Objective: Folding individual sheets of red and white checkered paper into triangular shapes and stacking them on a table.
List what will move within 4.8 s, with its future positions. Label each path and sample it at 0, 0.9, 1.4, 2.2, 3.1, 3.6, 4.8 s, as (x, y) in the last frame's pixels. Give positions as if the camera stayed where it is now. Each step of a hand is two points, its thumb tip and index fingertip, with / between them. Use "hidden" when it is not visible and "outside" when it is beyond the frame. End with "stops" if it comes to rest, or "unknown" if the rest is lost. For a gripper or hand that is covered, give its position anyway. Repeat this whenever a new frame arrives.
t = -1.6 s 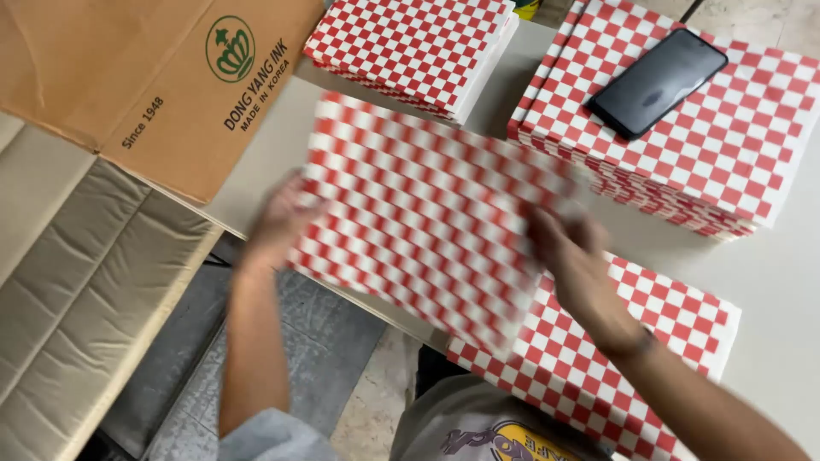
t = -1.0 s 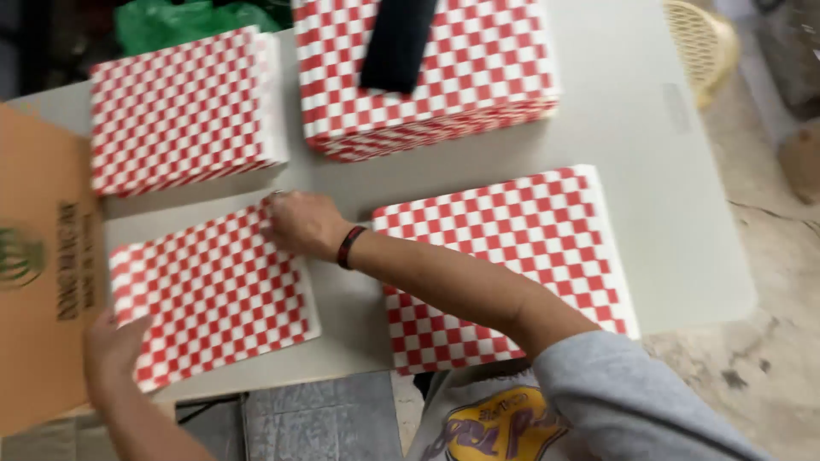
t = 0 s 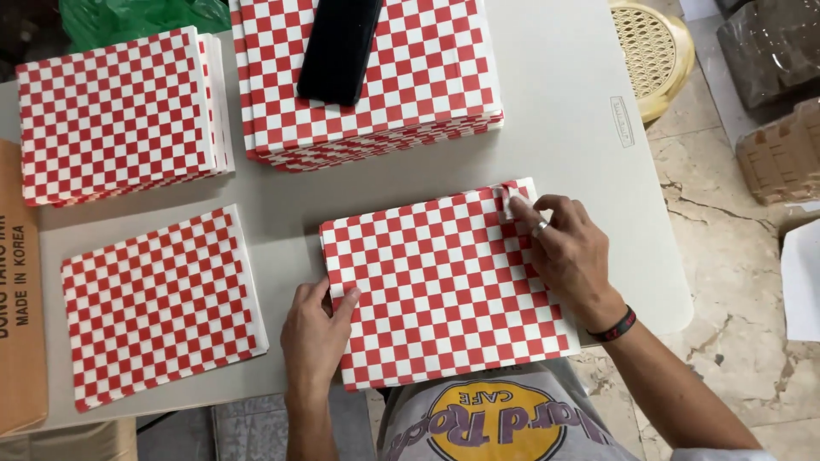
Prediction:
left hand: (355, 292)/(336, 286) (360, 282)/(334, 270) (356, 306)/(371, 275) (369, 253)/(324, 212) (340, 256)/(296, 230) (356, 294)/(325, 266) (488, 196)/(484, 183)
right hand: (528, 223)/(519, 198) (537, 252)/(541, 233) (547, 263)/(498, 234) (510, 198)/(511, 165) (546, 193)/(549, 176) (538, 262)/(550, 276) (515, 224)/(515, 192)

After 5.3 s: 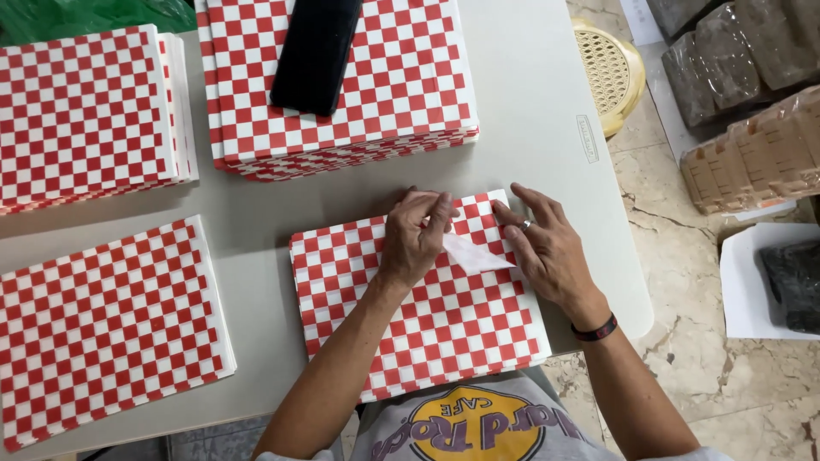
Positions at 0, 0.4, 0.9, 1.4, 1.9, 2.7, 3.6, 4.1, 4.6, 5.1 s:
left hand: (447, 197)/(455, 223) (458, 205)/(449, 221) (458, 223)/(464, 207) (455, 220)/(461, 211) (454, 242)/(453, 244) (456, 206)/(445, 239) (460, 207)/(444, 228) (465, 207)/(445, 233) (451, 197)/(443, 234) (463, 214)/(449, 221)
right hand: (512, 229)/(494, 205) (541, 227)/(512, 194) (504, 224)/(500, 216) (492, 231)/(501, 238) (499, 214)/(501, 229) (508, 237)/(486, 209) (530, 226)/(503, 194) (518, 226)/(488, 206) (537, 220)/(501, 204) (526, 230)/(493, 203)

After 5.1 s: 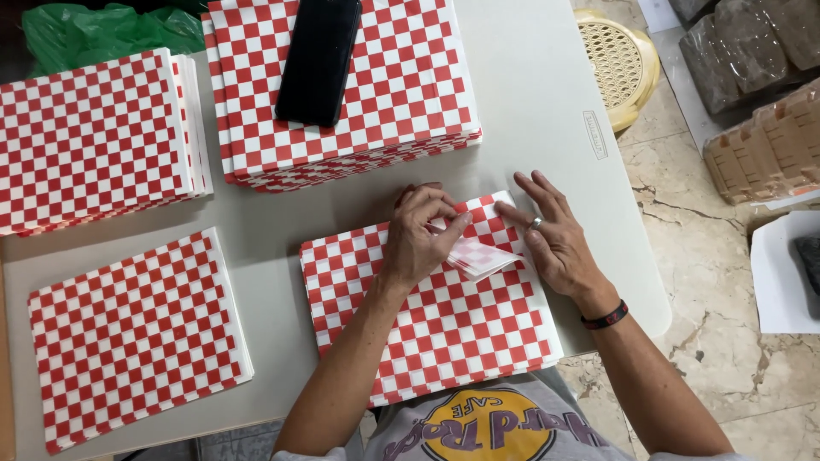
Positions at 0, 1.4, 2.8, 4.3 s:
left hand: (467, 217)/(454, 225) (464, 220)/(450, 237) (447, 228)/(441, 254) (473, 236)/(476, 228)
right hand: (530, 231)/(497, 205) (522, 226)/(494, 207) (508, 214)/(501, 213) (509, 221)/(505, 227)

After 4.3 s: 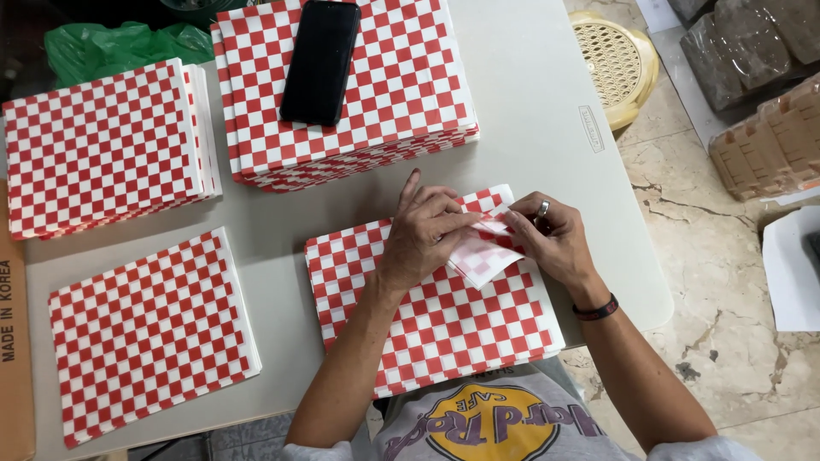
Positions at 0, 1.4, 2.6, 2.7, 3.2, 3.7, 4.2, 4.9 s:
left hand: (473, 229)/(475, 221) (443, 207)/(457, 195) (447, 210)/(458, 218) (447, 213)/(460, 227) (439, 208)/(446, 245) (466, 225)/(451, 233) (466, 220)/(448, 239) (463, 216)/(446, 238)
right hand: (507, 212)/(503, 219) (501, 266)/(480, 233) (501, 187)/(495, 188) (503, 188)/(498, 192) (522, 212)/(502, 191) (517, 231)/(487, 203) (523, 228)/(492, 208) (516, 224)/(490, 203)

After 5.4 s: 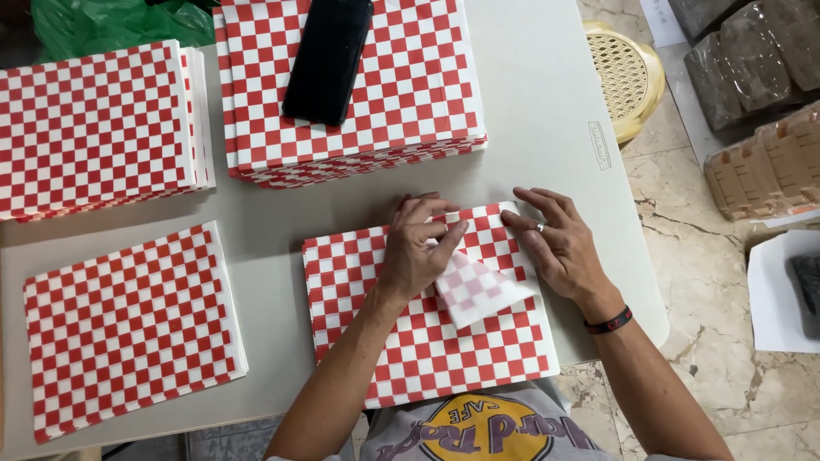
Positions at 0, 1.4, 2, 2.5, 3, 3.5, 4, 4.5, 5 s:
left hand: (467, 224)/(447, 251) (469, 227)/(447, 249) (468, 224)/(446, 248) (471, 233)/(458, 212) (468, 237)/(458, 239) (462, 240)/(472, 233) (460, 224)/(466, 241) (451, 222)/(458, 240) (456, 234)/(468, 217)
right hand: (532, 233)/(503, 212) (533, 233)/(504, 214) (531, 234)/(504, 212) (535, 238)/(515, 201) (522, 243)/(513, 235) (518, 235)/(514, 232) (534, 257)/(501, 241) (566, 242)/(560, 258) (529, 235)/(509, 210)

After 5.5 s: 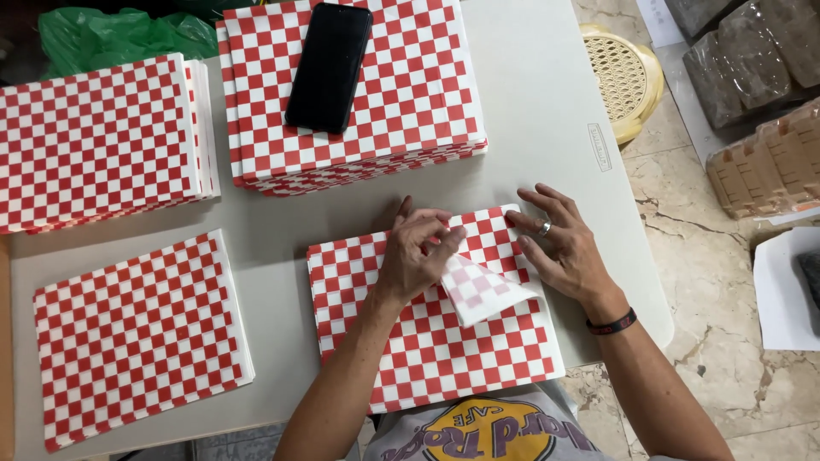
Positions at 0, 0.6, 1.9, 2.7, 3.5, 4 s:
left hand: (460, 234)/(445, 255) (470, 241)/(457, 228) (470, 240)/(450, 251) (468, 238)/(448, 250) (468, 237)/(448, 248) (467, 241)/(459, 222)
right hand: (522, 242)/(507, 215) (548, 233)/(516, 206) (526, 236)/(502, 219) (527, 239)/(500, 219) (526, 241)/(497, 221) (541, 233)/(508, 211)

